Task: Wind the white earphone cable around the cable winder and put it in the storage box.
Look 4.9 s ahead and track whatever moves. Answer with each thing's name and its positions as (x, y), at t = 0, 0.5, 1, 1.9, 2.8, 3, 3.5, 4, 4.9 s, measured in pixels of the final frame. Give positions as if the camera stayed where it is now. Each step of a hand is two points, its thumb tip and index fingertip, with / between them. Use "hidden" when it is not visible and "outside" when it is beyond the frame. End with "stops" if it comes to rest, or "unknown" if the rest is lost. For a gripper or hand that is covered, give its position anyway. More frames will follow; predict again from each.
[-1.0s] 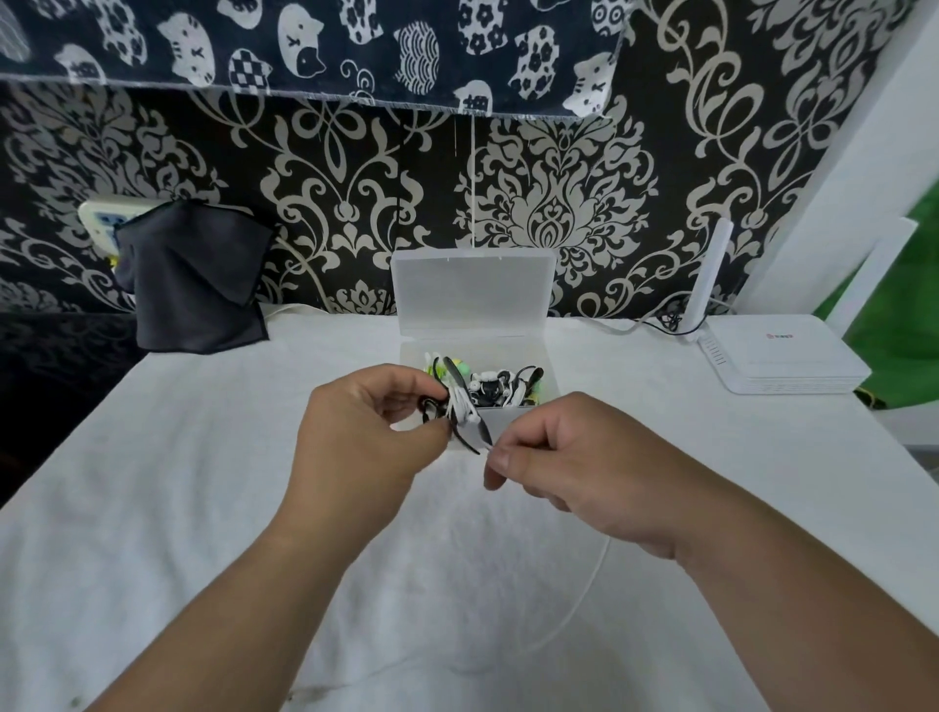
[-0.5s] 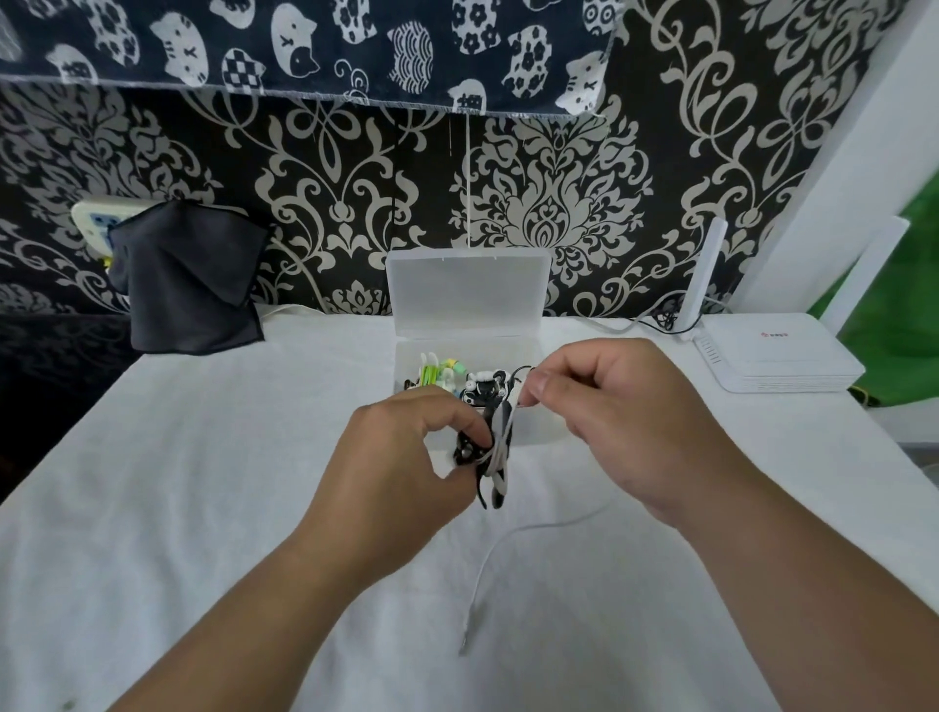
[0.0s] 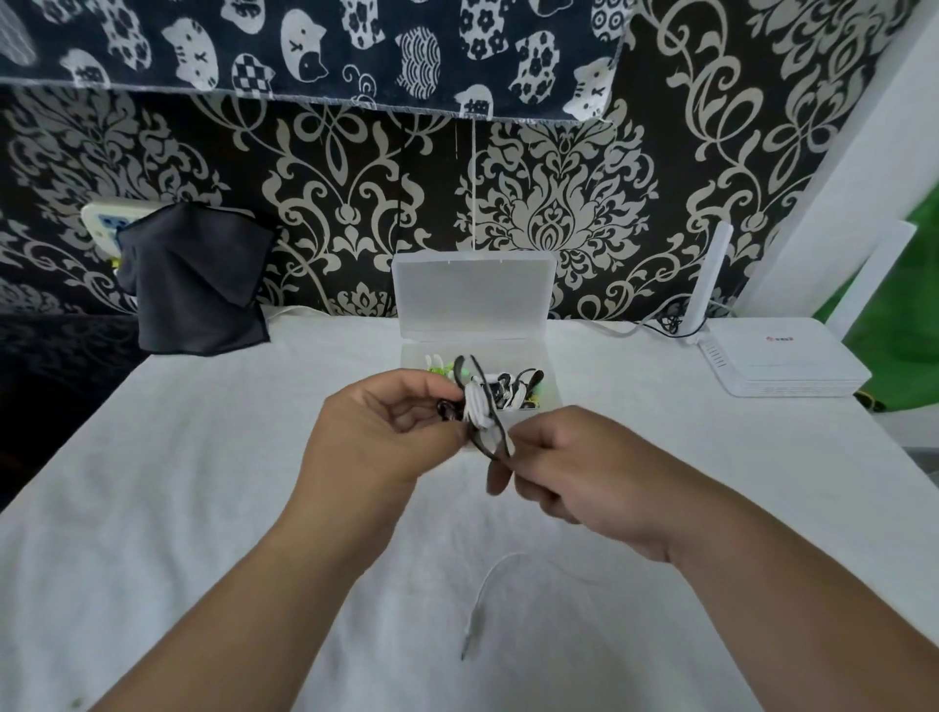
black cable winder with white earphones: (477, 408) (465, 413) (494, 454) (462, 415) (507, 438) (468, 406) (463, 425) (493, 467) (526, 492)
left hand: (468, 435)/(465, 398) (455, 432)/(464, 407) (469, 465)/(502, 449) (452, 432)/(457, 402) (504, 470)/(504, 428) (469, 430)/(458, 395) (449, 442)/(460, 414) (473, 473)/(501, 461) (514, 517)/(549, 478)
right hand: (500, 445)/(493, 497) (493, 441)/(499, 495) (530, 400)/(524, 437) (489, 464)/(488, 509) (515, 428)/(527, 470) (483, 463)/(484, 516) (503, 446)/(508, 487) (509, 430)/(526, 446) (507, 430)/(509, 438)

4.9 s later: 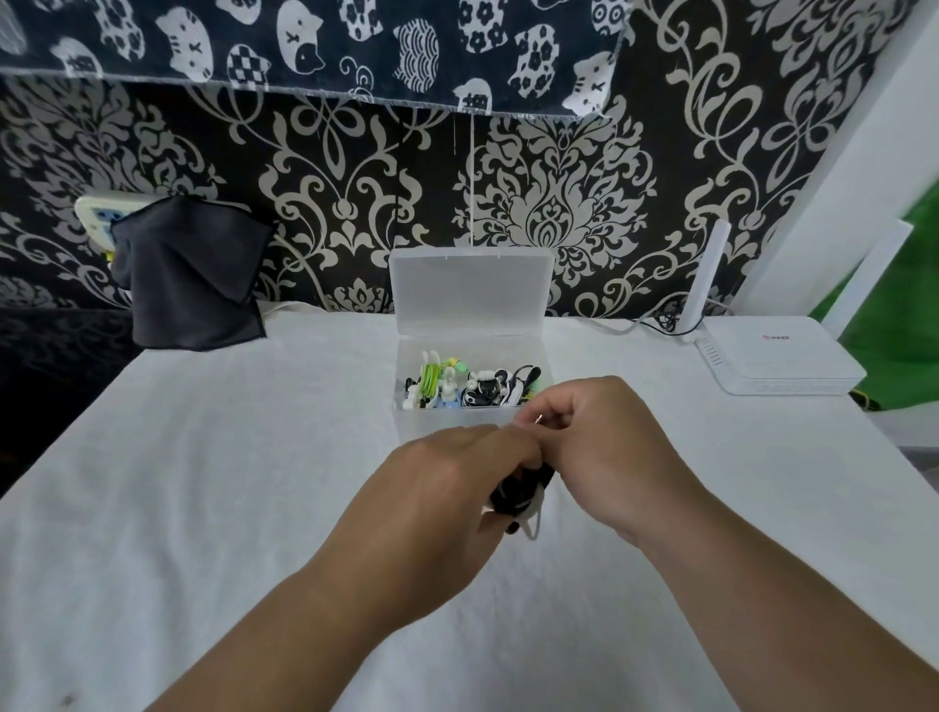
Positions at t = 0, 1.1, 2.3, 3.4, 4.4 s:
black cable winder with white earphones: (522, 489) (471, 445) (472, 407) (474, 447) (477, 392)
left hand: (510, 513)/(545, 475) (501, 448)/(497, 420) (503, 429)/(465, 403) (445, 454)/(476, 400) (376, 397)/(370, 371)
right hand: (504, 426)/(506, 435) (469, 425)/(464, 426) (491, 409)/(490, 391) (487, 449)/(486, 433) (486, 387)/(473, 388)

